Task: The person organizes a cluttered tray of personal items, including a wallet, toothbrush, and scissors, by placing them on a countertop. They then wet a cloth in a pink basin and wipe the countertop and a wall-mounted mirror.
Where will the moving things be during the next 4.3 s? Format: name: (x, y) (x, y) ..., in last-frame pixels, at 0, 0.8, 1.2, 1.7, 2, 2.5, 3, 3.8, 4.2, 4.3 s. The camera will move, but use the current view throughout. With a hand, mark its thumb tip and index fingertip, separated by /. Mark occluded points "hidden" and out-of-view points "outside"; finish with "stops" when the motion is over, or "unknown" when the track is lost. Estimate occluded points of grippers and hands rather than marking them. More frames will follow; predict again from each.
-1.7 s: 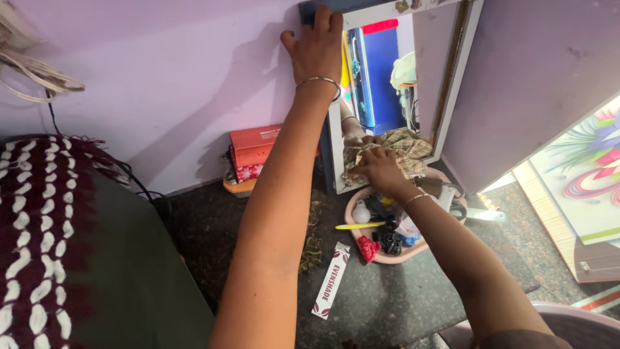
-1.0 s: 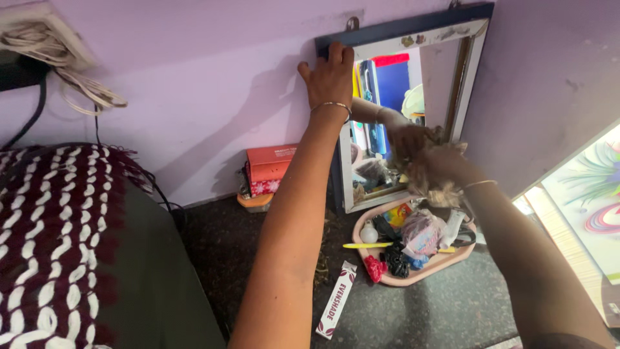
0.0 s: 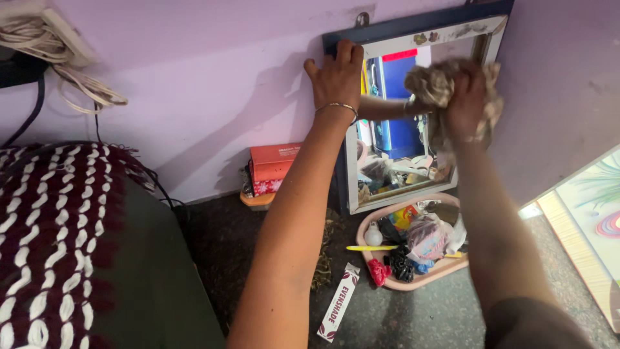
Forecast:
beige plaid cloth: (463, 97) (386, 181) (294, 301) outside outside outside outside outside outside outside
dark olive frayed rag: (323, 257) (323, 257) (323, 257) (323, 257) (310, 259) (308, 289) (291, 295) outside (491, 300) (512, 295)
white Evenshade box: (339, 302) (339, 302) (359, 303) (444, 195) (423, 201) stops
left hand: (350, 65)/(355, 52) (360, 141)/(331, 108) (293, 325)/(284, 303) outside outside outside outside outside outside outside
right hand: (454, 79)/(452, 67) (402, 163)/(400, 152) (363, 284)/(367, 268) (376, 259)/(390, 237) (301, 257)/(310, 232) (296, 310)/(298, 289) (283, 336)/(276, 315) outside (477, 319)/(475, 297) (493, 306)/(494, 284)

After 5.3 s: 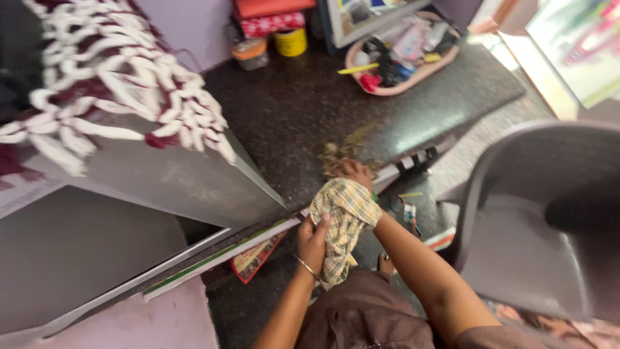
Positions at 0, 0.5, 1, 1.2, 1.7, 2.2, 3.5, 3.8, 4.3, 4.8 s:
beige plaid cloth: (341, 223) (462, 238) (552, 261) (558, 263) (481, 153) (490, 122) (344, 153) (314, 126) (244, 117) (280, 152)
dark olive frayed rag: (344, 153) (531, 268) outside outside outside hidden hidden hidden hidden hidden
left hand: (328, 214)/(331, 205) (455, 222)/(456, 217) (554, 240)/(558, 238) (552, 246)/(556, 238) (438, 193)/(422, 166) (370, 164)/(358, 152) (299, 215)/(287, 203) (296, 198)/(283, 188) (283, 197)/(270, 188) (300, 213)/(287, 201)
right hand: (336, 181)/(333, 163) (575, 275)/(557, 268) outside outside (528, 134)/(533, 122) (458, 108)/(482, 95) (310, 149)/(321, 119) (287, 105)/(298, 85) (209, 126)/(201, 112) (239, 179)/(227, 171)

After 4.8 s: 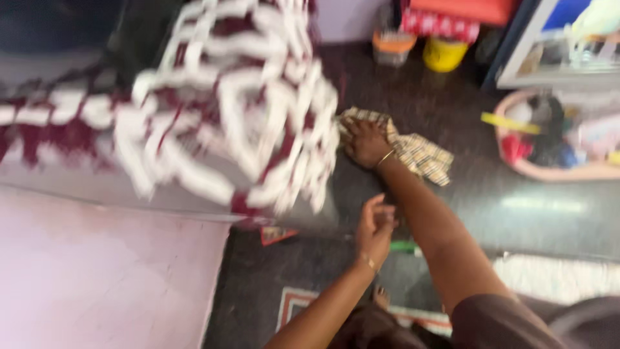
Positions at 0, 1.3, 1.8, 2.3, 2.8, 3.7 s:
beige plaid cloth: (399, 145) (444, 223) (365, 197) (325, 133) (353, 154) (334, 102)
left hand: (388, 219)/(382, 199) (346, 273)/(336, 252) (318, 226)/(281, 219) (315, 211)/(285, 219) (320, 207)/(284, 207) (324, 186)/(298, 193)
right hand: (344, 148)/(336, 133) (442, 193)/(442, 182) (327, 183)/(314, 162) (318, 79)/(315, 60) (306, 151)/(291, 114) (322, 58)/(317, 35)

